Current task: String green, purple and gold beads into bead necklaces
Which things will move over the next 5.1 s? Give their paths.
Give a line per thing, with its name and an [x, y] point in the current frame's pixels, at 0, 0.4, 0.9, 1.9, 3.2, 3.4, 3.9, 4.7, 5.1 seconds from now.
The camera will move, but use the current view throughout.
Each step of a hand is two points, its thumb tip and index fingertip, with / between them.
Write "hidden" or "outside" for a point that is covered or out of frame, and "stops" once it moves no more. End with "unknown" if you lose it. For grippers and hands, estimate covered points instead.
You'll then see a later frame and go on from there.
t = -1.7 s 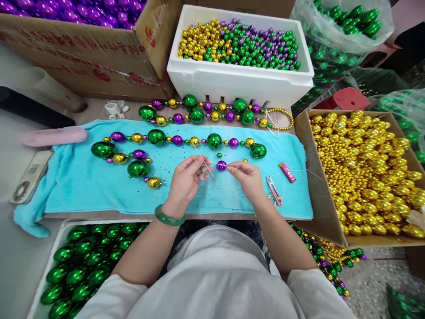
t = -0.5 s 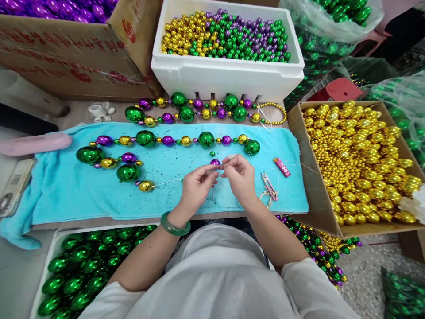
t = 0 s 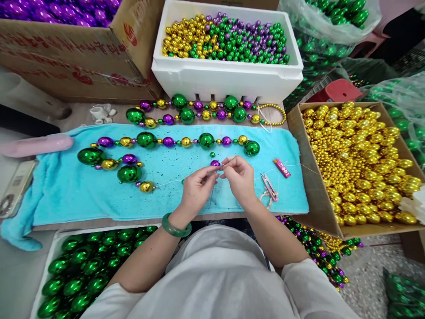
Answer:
long beading needle: [212, 184] [212, 184] [210, 179] [204, 174] [218, 174] [218, 175] [219, 174] [226, 169] hidden
unfinished green, purple and gold bead strand: [147, 140] [147, 140] [147, 140] [159, 131] [147, 140] stops
left hand: [219, 174]/[220, 168] [219, 174]/[220, 167] [213, 168]/[211, 163] [206, 167]/[204, 162] [217, 177]/[220, 171] [218, 177]/[221, 171] [219, 178]/[222, 171] [220, 179]/[225, 173] [215, 178]/[220, 174]
right hand: [225, 168]/[225, 171] [225, 168]/[226, 171] [226, 173]/[227, 178] [280, 260]/[266, 260] [221, 170]/[222, 172] [220, 167]/[221, 170] [221, 166]/[223, 169] [229, 159]/[230, 162] [249, 158]/[250, 162]

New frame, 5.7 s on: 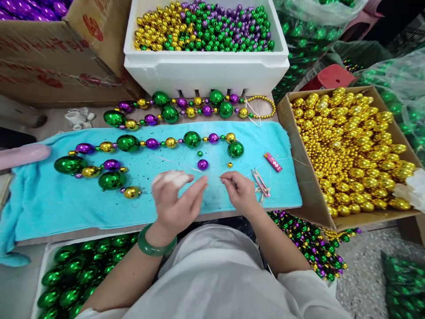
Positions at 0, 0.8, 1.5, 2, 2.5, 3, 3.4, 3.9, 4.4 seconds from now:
long beading needle: hidden [292, 55] [268, 58] [209, 160] [210, 160] [210, 164] [212, 164] [213, 165] [222, 150]
purple oval bead: [203, 165] [203, 165] [188, 156] [174, 146] [171, 147] [181, 153] [184, 154] [188, 156] [232, 159]
left hand: [200, 185]/[205, 179] [207, 169]/[205, 157] [198, 160]/[192, 148] [184, 153]/[172, 137] [183, 154]/[169, 138] [185, 159]/[188, 147] [188, 160]/[188, 148] [193, 163]/[198, 152] [200, 158]/[205, 155]
right hand: [223, 180]/[219, 182] [286, 131]/[285, 133] [276, 140]/[274, 137] [238, 174]/[235, 174] [239, 175]/[235, 176] [232, 174]/[230, 175] [234, 174]/[233, 175] [231, 174]/[230, 174] [237, 167]/[237, 166]

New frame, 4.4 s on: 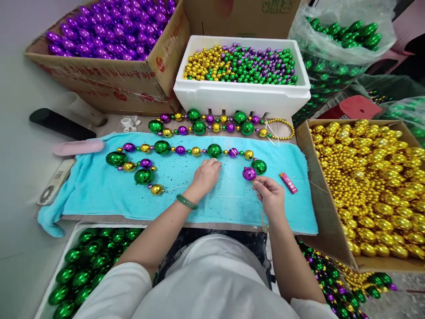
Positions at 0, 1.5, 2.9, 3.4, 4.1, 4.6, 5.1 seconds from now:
long beading needle: [240, 164] [228, 175] [233, 177] [232, 170] [255, 161] [279, 134] [409, 149]
purple oval bead: [249, 174] [243, 183] [234, 179] [233, 183] [242, 181] [240, 187] [283, 176]
small green bead: hidden [212, 162] [230, 173] [232, 177] [235, 181] [246, 183] [295, 174]
left hand: [219, 168]/[223, 167] [210, 163]/[215, 158] [225, 165]/[227, 167] [233, 168]/[235, 172] [246, 186]/[246, 181] [244, 181]/[246, 182] [250, 175]/[258, 156]
right hand: [254, 181]/[253, 180] [248, 189]/[246, 189] [239, 184]/[235, 179] [233, 174]/[231, 175] [246, 163]/[243, 165] [270, 157]/[264, 160] [409, 148]/[386, 153]

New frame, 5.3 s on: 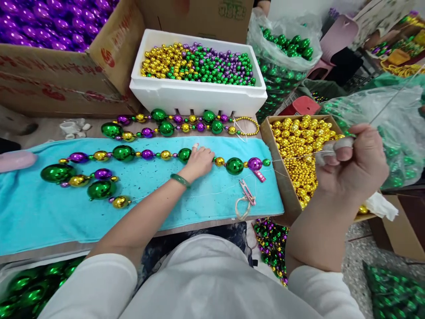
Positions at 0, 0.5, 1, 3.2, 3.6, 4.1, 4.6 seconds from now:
long beading needle: [392, 99] [308, 109] [290, 107] [245, 160] [244, 159] [250, 160] [246, 136]
purple oval bead: [255, 164] [232, 143] [224, 141] [217, 199] stops
small green bead: [266, 162] [243, 143] [233, 141] [228, 197] stops
small green bead: [164, 193] [164, 193] [164, 193] [164, 193] [164, 193] [178, 184] [223, 117]
unfinished green, purple and gold bead strand: [124, 154] [142, 149] [138, 155] [81, 219] [91, 213] [113, 201] [142, 189]
left hand: [211, 160]/[213, 158] [171, 140]/[170, 137] [150, 142]/[157, 133] unknown
right hand: [359, 128]/[356, 133] [296, 134]/[296, 135] [285, 134]/[283, 131] [259, 181]/[263, 185] [265, 189]/[266, 193] [266, 184]/[265, 190] [260, 161]/[255, 168]

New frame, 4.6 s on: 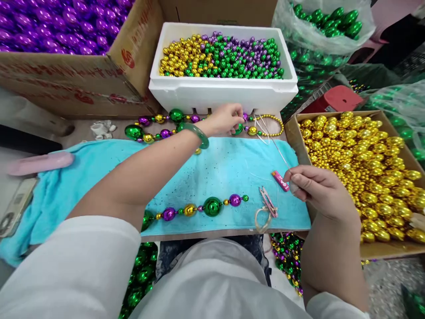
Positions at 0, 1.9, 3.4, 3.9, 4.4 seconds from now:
long beading needle: [274, 144] hidden [406, 169] [364, 161] [316, 150]
purple oval bead: [235, 200] hidden [249, 192] [226, 188] [219, 187]
small green bead: [246, 198] hidden [262, 191] [237, 187] [231, 188]
small green bead: [243, 117] hidden [213, 150] stops
unfinished green, purple and gold bead strand: [159, 199] [157, 192] [134, 178] [111, 183] [143, 181]
left hand: [241, 123]/[243, 123] [78, 179]/[104, 176] unknown

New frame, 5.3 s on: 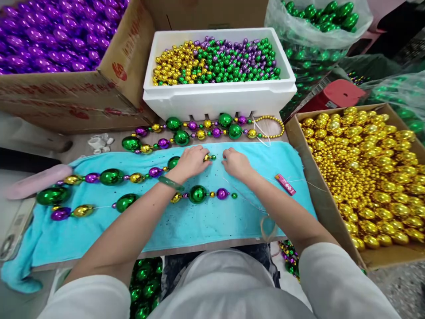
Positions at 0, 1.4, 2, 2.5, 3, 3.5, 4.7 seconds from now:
purple oval bead: [222, 193] [222, 193] [222, 193] [222, 193] [222, 193] [222, 193] [213, 202]
small green bead: [234, 195] [234, 195] [234, 195] [234, 195] [234, 195] [234, 195] [214, 203]
small green bead: [214, 157] [227, 156] [237, 151] [243, 153] [239, 153] [242, 160] [245, 163]
unfinished green, purple and gold bead strand: [126, 186] [121, 189] [123, 188] [127, 188] [127, 190] [131, 194] [121, 210]
left hand: [210, 162]/[209, 154] [184, 164]/[185, 167] [188, 160]/[188, 164] [150, 175]/[152, 156] [152, 174]/[158, 162] [164, 173]/[167, 162] [213, 192]/[214, 196]
right hand: [224, 161]/[223, 158] [242, 154]/[244, 156] [248, 150]/[248, 151] [262, 148]/[260, 144] [172, 170]/[165, 159] [244, 173]/[244, 173] [278, 180]/[277, 182]

